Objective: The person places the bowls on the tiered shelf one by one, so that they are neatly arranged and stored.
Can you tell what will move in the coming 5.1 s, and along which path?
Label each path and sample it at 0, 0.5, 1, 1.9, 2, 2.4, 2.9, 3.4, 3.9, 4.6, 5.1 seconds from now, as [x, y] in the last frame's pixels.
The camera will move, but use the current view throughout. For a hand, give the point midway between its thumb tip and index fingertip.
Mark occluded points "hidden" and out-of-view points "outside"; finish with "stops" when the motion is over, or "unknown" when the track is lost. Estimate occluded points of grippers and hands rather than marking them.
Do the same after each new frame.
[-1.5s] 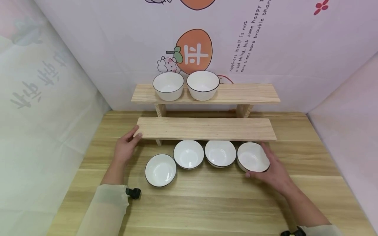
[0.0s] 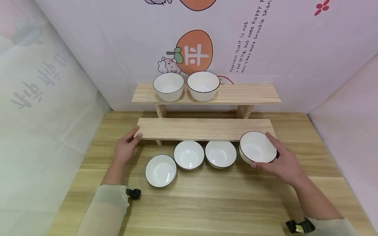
white bowl with black rim: [258, 148] [257, 140] [256, 129] [248, 109] [247, 107] [243, 101] [239, 95] [238, 90] stops
right hand: [264, 148] [264, 139] [263, 128] [255, 107] [254, 104] [250, 97] [246, 90] [245, 85] [245, 84] [251, 87] [260, 94]

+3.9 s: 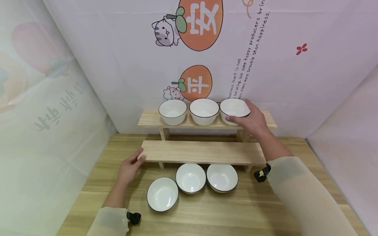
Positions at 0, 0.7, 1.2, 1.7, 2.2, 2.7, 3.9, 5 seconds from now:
left hand: [148, 152] [148, 151] [148, 152] [148, 152] [148, 151] [148, 151] [146, 164] [166, 195]
right hand: [241, 107] [247, 110] [255, 116] [260, 131] [264, 143] [263, 147] unknown

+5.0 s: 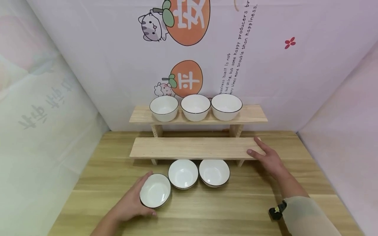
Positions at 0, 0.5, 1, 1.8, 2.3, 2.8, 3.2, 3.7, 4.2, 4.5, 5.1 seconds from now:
white bowl with black rim: [155, 191] [152, 188] [153, 175] [166, 163] [176, 160] [186, 157] [195, 152] [207, 149] [216, 147] [220, 145] [226, 143]
left hand: [158, 192] [155, 189] [155, 176] [169, 163] [179, 160] [189, 156] [199, 151] [210, 147] [218, 145] [222, 144] [229, 141]

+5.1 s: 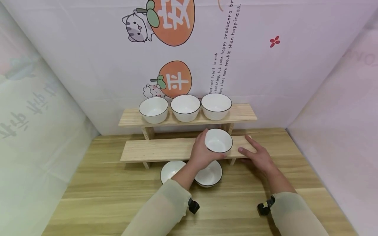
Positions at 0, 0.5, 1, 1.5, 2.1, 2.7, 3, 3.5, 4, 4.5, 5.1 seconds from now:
left hand: [220, 140] [223, 138] [220, 139] [214, 141] [198, 148] [184, 157] [180, 160] [174, 167] [174, 174] [175, 176] [177, 177]

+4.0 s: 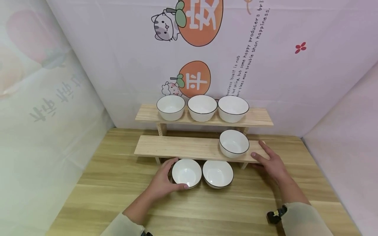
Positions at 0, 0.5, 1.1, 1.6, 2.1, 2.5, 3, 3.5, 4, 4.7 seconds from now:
white bowl with black rim: [187, 174] [187, 174] [187, 174] [187, 174] [187, 168] [189, 164] [192, 157] [194, 150] [197, 147] [201, 142]
left hand: [187, 172] [187, 174] [189, 175] [189, 175] [190, 169] [192, 166] [193, 158] [197, 151] [197, 146] [202, 142]

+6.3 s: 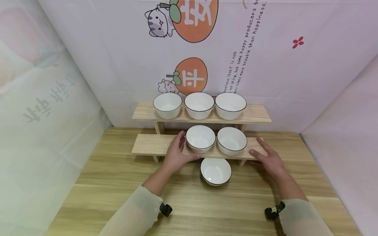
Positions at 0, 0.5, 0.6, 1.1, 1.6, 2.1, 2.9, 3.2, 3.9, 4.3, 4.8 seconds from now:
white bowl with black rim: [216, 171] [216, 171] [216, 171] [216, 171] [216, 171] [216, 171] [216, 171] [216, 171] [215, 173] [212, 174] [204, 174]
left hand: [195, 142] [192, 147] [192, 149] [196, 160] [201, 168] [205, 170] [216, 171] [219, 172] [216, 174] [213, 175] [205, 175]

